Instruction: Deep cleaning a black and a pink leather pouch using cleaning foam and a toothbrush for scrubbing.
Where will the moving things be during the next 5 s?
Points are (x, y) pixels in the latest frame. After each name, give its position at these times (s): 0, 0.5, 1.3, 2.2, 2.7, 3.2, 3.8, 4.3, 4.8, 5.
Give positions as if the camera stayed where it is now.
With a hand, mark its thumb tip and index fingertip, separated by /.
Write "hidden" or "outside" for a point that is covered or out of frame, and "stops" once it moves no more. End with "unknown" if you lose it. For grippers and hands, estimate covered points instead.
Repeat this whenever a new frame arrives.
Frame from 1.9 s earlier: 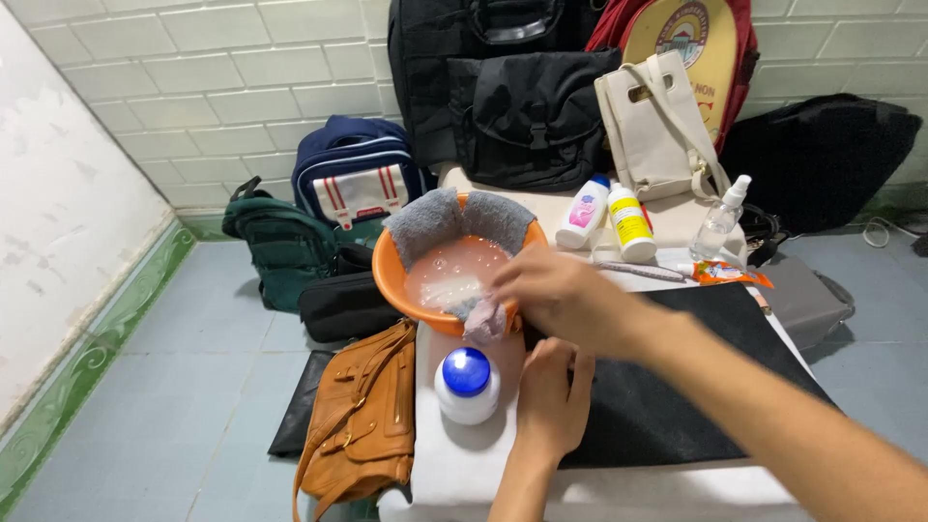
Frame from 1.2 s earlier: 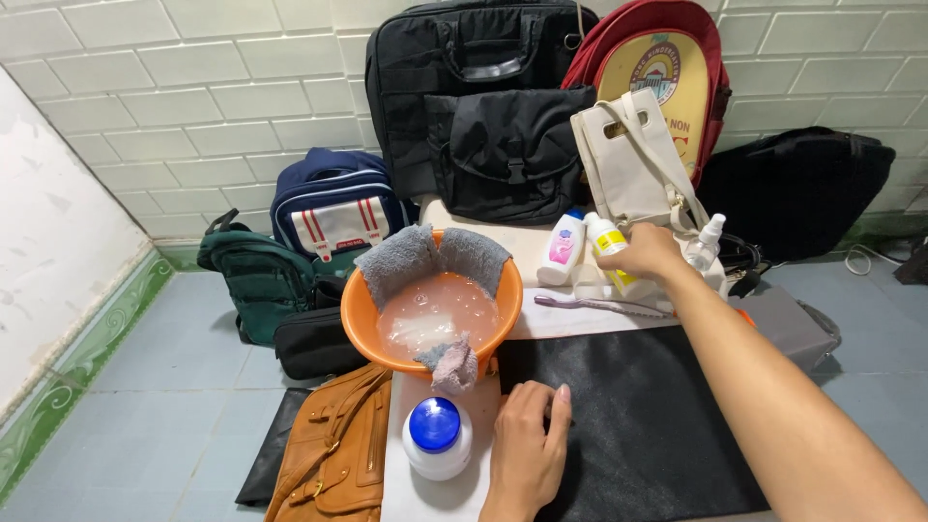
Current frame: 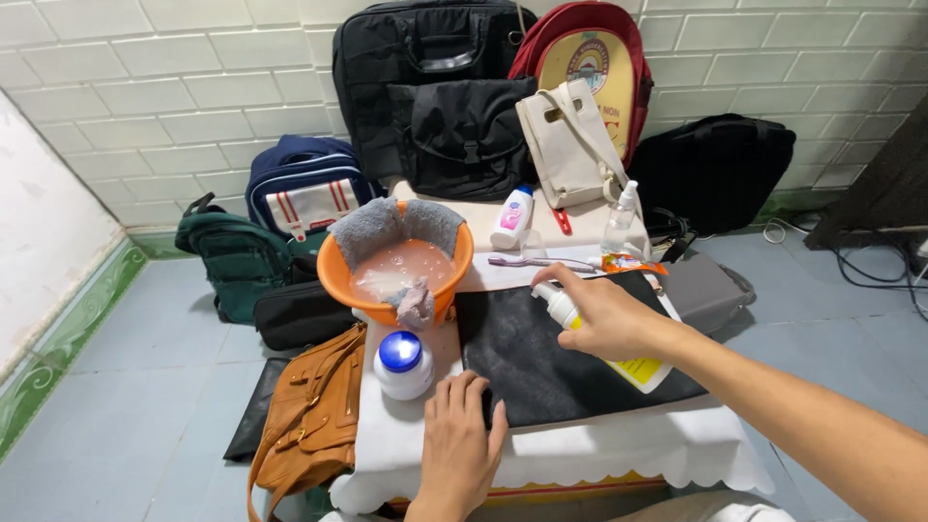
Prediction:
white and yellow foam pump bottle: (612, 345) (611, 361) (591, 358) (600, 369) (579, 352) (575, 355) (565, 351) (573, 352) (646, 359) (678, 356)
left hand: (502, 411)/(487, 385) (491, 426)/(470, 393) (490, 420)/(469, 391) (653, 408)/(627, 388) (631, 382)/(607, 372) (625, 378)/(600, 370) (618, 372)/(590, 368) (625, 377)/(602, 377) (700, 392)/(670, 391) (725, 397)/(713, 398)
right hand: (572, 338)/(538, 284) (571, 356)/(548, 307) (558, 345)/(548, 299) (561, 299)/(560, 354) (542, 293)/(542, 334) (534, 305)/(538, 336) (524, 304)/(530, 333) (530, 292)/(539, 341) (611, 305)/(613, 331) (648, 295)/(647, 328)

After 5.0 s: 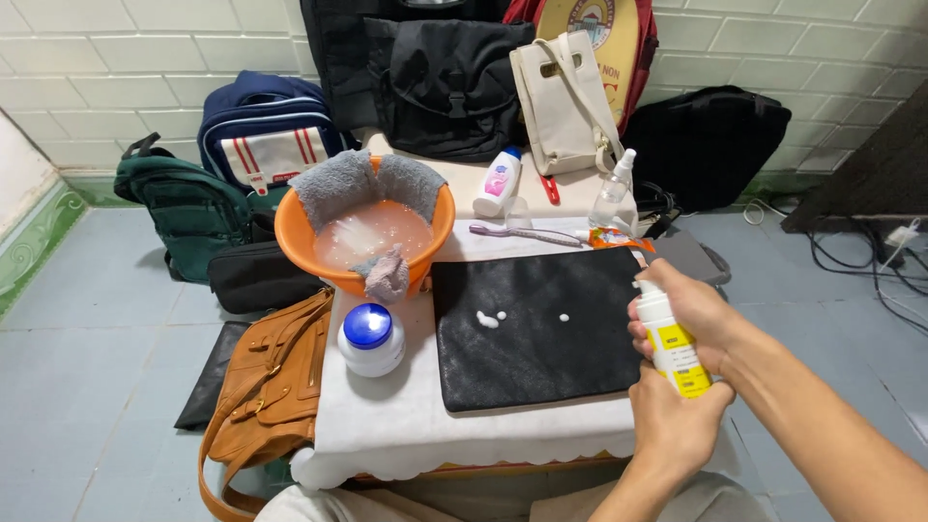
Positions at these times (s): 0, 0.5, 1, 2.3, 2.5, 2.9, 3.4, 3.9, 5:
white and yellow foam pump bottle: (671, 342) (688, 339) (652, 330) (576, 156) (556, 150) (531, 153) stops
purple and white toothbrush: (525, 233) (525, 233) (525, 233) (525, 233) (525, 233) (525, 233) (516, 231) (531, 234) (524, 332)
left hand: (718, 388)/(703, 387) (736, 384)/(714, 382) (700, 368)/(678, 369) (508, 372)/(483, 342) (451, 373)/(442, 349) (447, 374)/(435, 349) (444, 371)/(434, 347) (441, 372)/(427, 347) (456, 421)/(440, 388)
right hand: (642, 274)/(639, 310) (656, 268)/(654, 311) (618, 271)/(616, 303) (558, 157)/(585, 142) (542, 152)/(563, 138) (518, 156)/(543, 133) (532, 244)/(537, 236) (556, 245)/(562, 240) (539, 370)/(531, 339)

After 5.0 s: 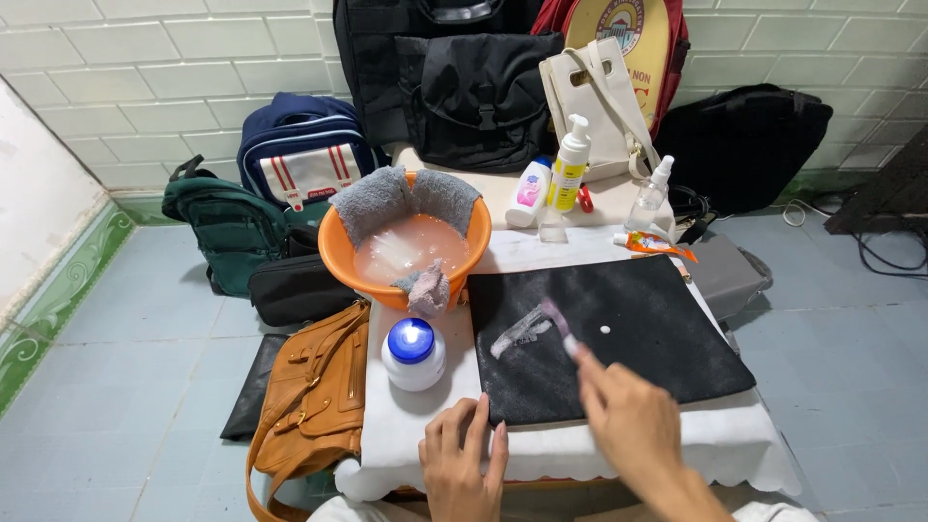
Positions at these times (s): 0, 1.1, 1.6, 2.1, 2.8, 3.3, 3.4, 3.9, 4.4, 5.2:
purple and white toothbrush: (570, 344) (497, 336) (493, 320) (492, 339) (512, 368) (537, 421) (519, 377) (532, 430) (533, 449) (540, 481)
left hand: (505, 435)/(488, 402) (504, 427)/(490, 408) (504, 427)/(491, 410) (503, 430)/(493, 409) (497, 427)/(493, 409) (497, 429)/(492, 421) (501, 434)/(489, 418) (505, 439)/(489, 423) (506, 439)/(494, 429) (500, 428)/(496, 413)
right hand: (589, 383)/(578, 351) (519, 377)/(505, 342) (509, 358)/(500, 327) (505, 384)/(500, 345) (539, 413)/(524, 373) (585, 473)/(552, 425) (557, 418)/(532, 376) (578, 485)/(544, 431) (588, 510)/(556, 454) outside/(548, 486)

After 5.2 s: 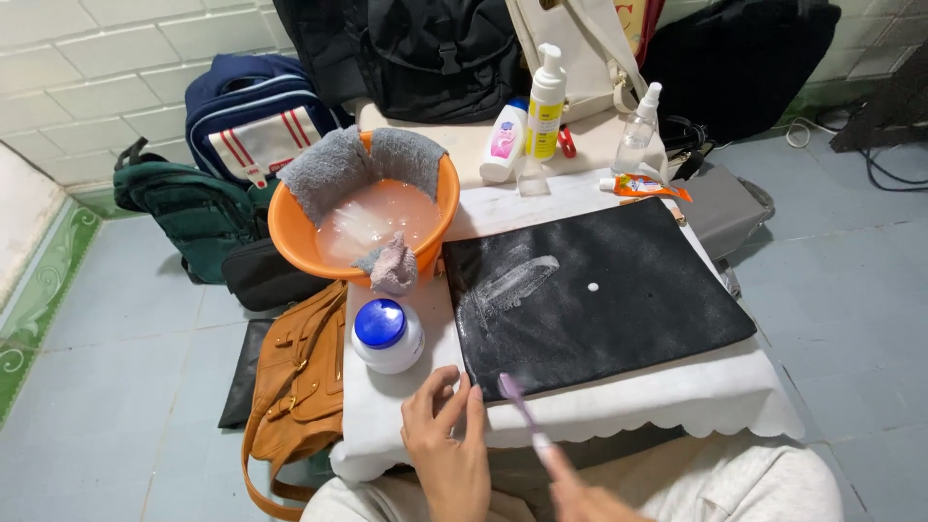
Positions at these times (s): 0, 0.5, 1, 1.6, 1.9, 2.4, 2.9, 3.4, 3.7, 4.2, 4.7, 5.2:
purple and white toothbrush: (535, 432) (571, 416) (574, 310) (542, 409) (566, 390) (570, 345) (642, 371) (700, 391) (614, 409) (693, 373) (678, 332) (637, 303)
right hand: (538, 487)/(542, 436) (590, 469)/(591, 421) (595, 352)/(587, 324) (600, 465)/(566, 418) (604, 453)/(584, 399) (604, 408)/(588, 364) (662, 416)/(658, 386) (715, 448)/(712, 409) (727, 460)/(728, 425) (712, 432)/(710, 399) (697, 379)/(695, 357) (646, 347)/(653, 313)

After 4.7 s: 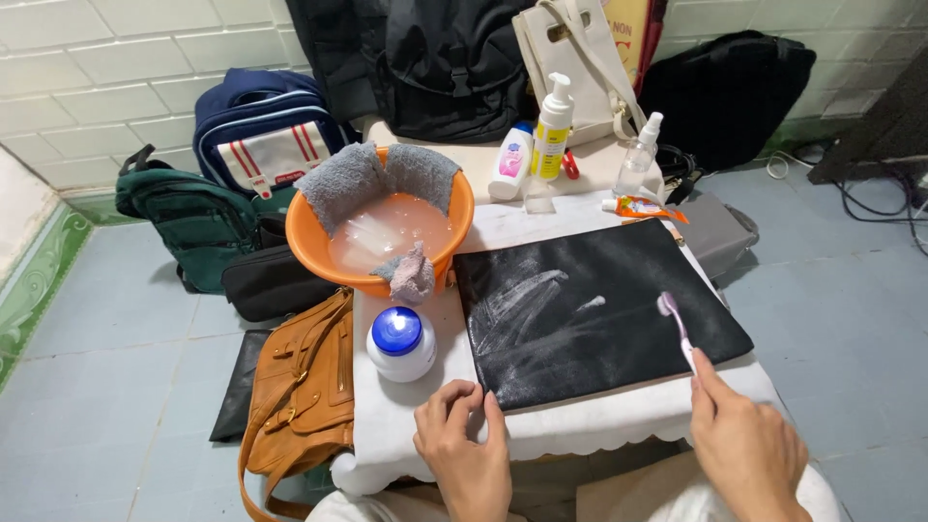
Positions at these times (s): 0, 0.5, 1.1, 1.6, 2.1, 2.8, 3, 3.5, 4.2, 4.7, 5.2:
purple and white toothbrush: (684, 344) (644, 315) (498, 339) (571, 274) (552, 277) (635, 272) (590, 277) (687, 250) (611, 274) (533, 317) (499, 271)
right hand: (704, 390)/(701, 369) (655, 357)/(660, 325) (521, 395)/(514, 346) (579, 293)/(585, 307) (555, 313)/(559, 293) (645, 301)/(649, 292) (604, 309)/(602, 288) (695, 281)/(692, 269) (649, 301)/(632, 280) (579, 346)/(536, 312) (533, 297)/(508, 266)

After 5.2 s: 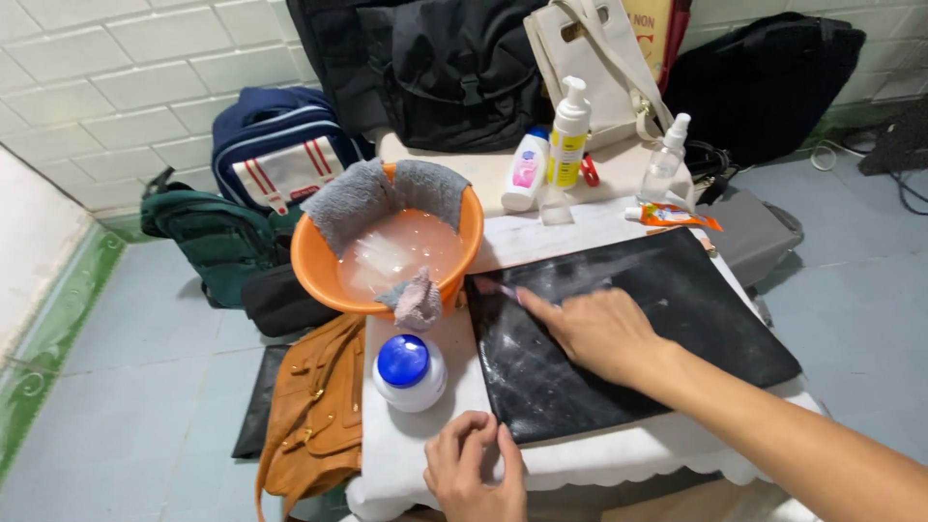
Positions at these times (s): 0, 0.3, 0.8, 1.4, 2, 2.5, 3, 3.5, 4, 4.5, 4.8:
purple and white toothbrush: (515, 294) (516, 353) (565, 318) (619, 371) (568, 463) (679, 416) (684, 346) (596, 381) (577, 386) (665, 296) (594, 338)
left hand: (507, 443)/(504, 435) (510, 442)/(510, 436) (508, 439)/(507, 431) (508, 437)/(505, 430) (512, 436)/(510, 432) (512, 438)/(508, 435) (517, 434)/(506, 431) (523, 432)/(496, 406) (526, 418)/(499, 386) (521, 418)/(490, 387) (517, 406)/(495, 400)
right hand: (552, 321)/(524, 289) (569, 387)/(524, 343) (609, 355)/(576, 317) (664, 438)/(632, 382) (609, 514)/(595, 478) (701, 481)/(690, 434) (698, 413)/(688, 364) (626, 441)/(621, 387) (623, 435)/(608, 380) (667, 346)/(665, 315) (626, 383)/(618, 349)

